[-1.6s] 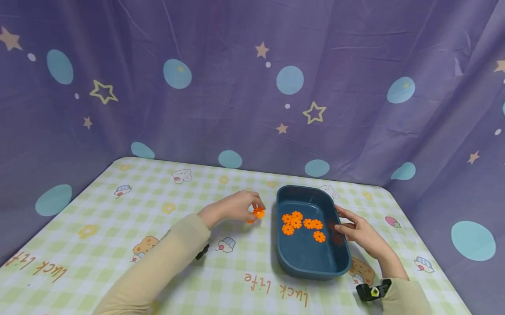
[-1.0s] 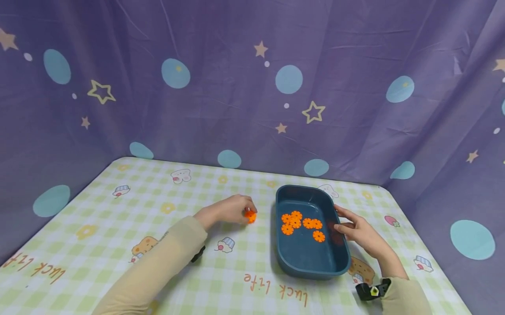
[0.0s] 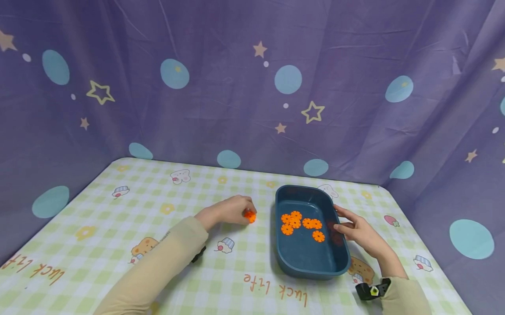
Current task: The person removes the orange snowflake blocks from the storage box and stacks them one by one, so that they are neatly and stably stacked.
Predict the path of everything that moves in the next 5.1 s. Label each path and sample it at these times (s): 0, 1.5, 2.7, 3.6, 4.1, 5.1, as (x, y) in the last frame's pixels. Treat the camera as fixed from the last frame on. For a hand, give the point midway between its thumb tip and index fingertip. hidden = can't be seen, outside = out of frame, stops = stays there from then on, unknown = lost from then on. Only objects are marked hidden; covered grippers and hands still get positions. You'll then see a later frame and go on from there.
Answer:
left hand: (247, 218) (259, 208) (304, 228) (316, 240) (316, 242) (312, 244)

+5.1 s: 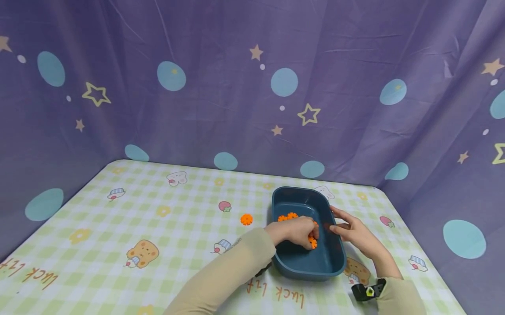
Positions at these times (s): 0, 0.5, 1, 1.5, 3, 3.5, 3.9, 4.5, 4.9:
orange snowflake block: (312, 242) (312, 237) (304, 230) (287, 219) (248, 217) stops
left hand: (308, 245) (307, 239) (301, 232) (285, 223) (245, 219) (245, 219) (245, 221) (246, 221) (254, 210)

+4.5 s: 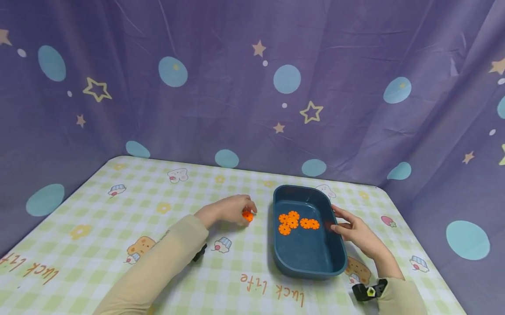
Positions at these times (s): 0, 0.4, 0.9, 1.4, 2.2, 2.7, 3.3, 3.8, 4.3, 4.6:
orange snowflake block: (284, 229) (284, 229) (284, 229) (284, 229) (284, 229) (285, 231) (285, 232) (284, 231) (292, 228) (295, 223)
left hand: (247, 219) (255, 209) (271, 209) (283, 215) (284, 231) (282, 232) (279, 232) (278, 230) (286, 229) (290, 227)

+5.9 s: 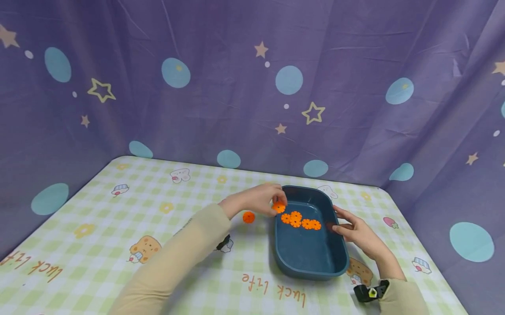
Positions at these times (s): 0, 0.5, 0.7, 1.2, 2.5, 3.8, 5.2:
orange snowflake block: (279, 207) (263, 205) (258, 208) (251, 214) (249, 219) stops
left hand: (275, 210) (258, 207) (253, 210) (247, 216) (248, 214) (289, 216) (290, 227)

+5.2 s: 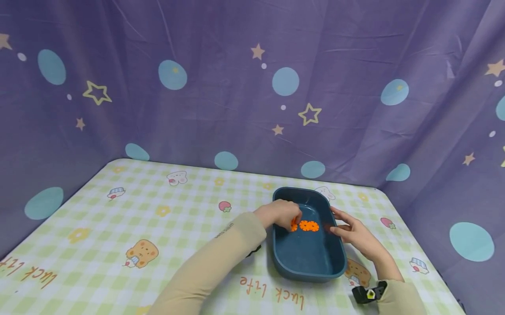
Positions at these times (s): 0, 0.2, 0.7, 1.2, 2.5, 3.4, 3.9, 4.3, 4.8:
orange snowflake block: (293, 226) (293, 226) (297, 223) (298, 221) (285, 216) (260, 212) (251, 214) (248, 217) (248, 218)
left hand: (287, 229) (288, 229) (291, 225) (294, 223) (281, 216) (256, 213) (247, 216) (245, 219) (244, 219)

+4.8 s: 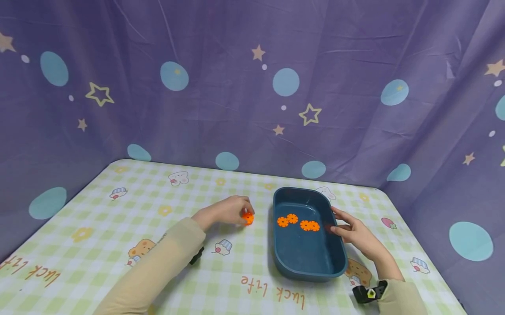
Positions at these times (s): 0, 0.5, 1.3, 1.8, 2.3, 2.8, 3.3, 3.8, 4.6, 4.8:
left hand: (245, 219) (247, 214) (275, 210) (295, 219) (305, 226) (305, 229) (306, 230) (303, 233) stops

